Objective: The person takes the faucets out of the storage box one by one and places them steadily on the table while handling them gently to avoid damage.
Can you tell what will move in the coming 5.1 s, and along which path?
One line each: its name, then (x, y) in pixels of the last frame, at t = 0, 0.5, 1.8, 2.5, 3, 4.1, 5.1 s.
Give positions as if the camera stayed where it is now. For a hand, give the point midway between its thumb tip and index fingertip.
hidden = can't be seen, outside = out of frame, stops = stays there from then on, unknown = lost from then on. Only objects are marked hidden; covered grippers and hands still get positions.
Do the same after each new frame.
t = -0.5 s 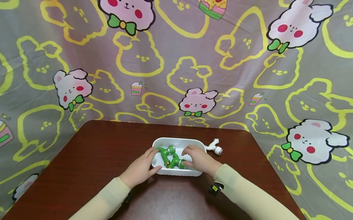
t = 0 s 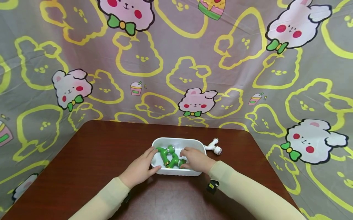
green faucet: (176, 161) (176, 161) (177, 159) (179, 153) (184, 147) (207, 140) (226, 147)
right hand: (180, 163) (181, 165) (181, 160) (182, 154) (188, 149) (215, 143) (232, 150)

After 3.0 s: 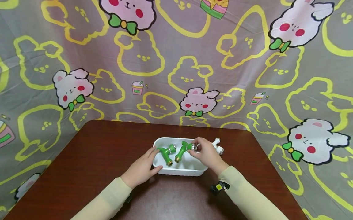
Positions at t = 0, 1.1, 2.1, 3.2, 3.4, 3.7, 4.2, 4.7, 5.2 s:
green faucet: (186, 147) (210, 140) (228, 147) (230, 152) stops
right hand: (190, 149) (216, 143) (234, 150) (236, 155) stops

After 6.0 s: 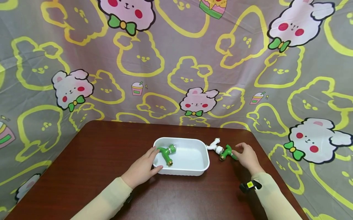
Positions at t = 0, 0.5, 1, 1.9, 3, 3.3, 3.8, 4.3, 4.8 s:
right hand: (234, 150) (223, 142) (207, 143) (190, 143) (174, 149) (173, 149) (171, 150) (170, 153) (171, 154)

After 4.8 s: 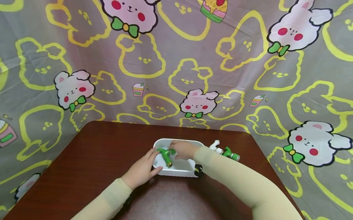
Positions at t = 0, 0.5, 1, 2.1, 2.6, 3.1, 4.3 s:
green faucet: (166, 154) (166, 154) (168, 154) (172, 153) (173, 153) (174, 148) (200, 140)
right hand: (171, 155) (172, 154) (173, 156) (176, 154) (176, 152) (178, 147) (205, 142)

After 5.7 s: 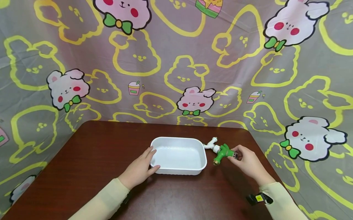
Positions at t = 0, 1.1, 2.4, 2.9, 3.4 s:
green faucet: (225, 152) (229, 161) (227, 163) (227, 165) (227, 167)
right hand: (230, 156) (235, 164) (233, 166) (233, 168) (234, 171)

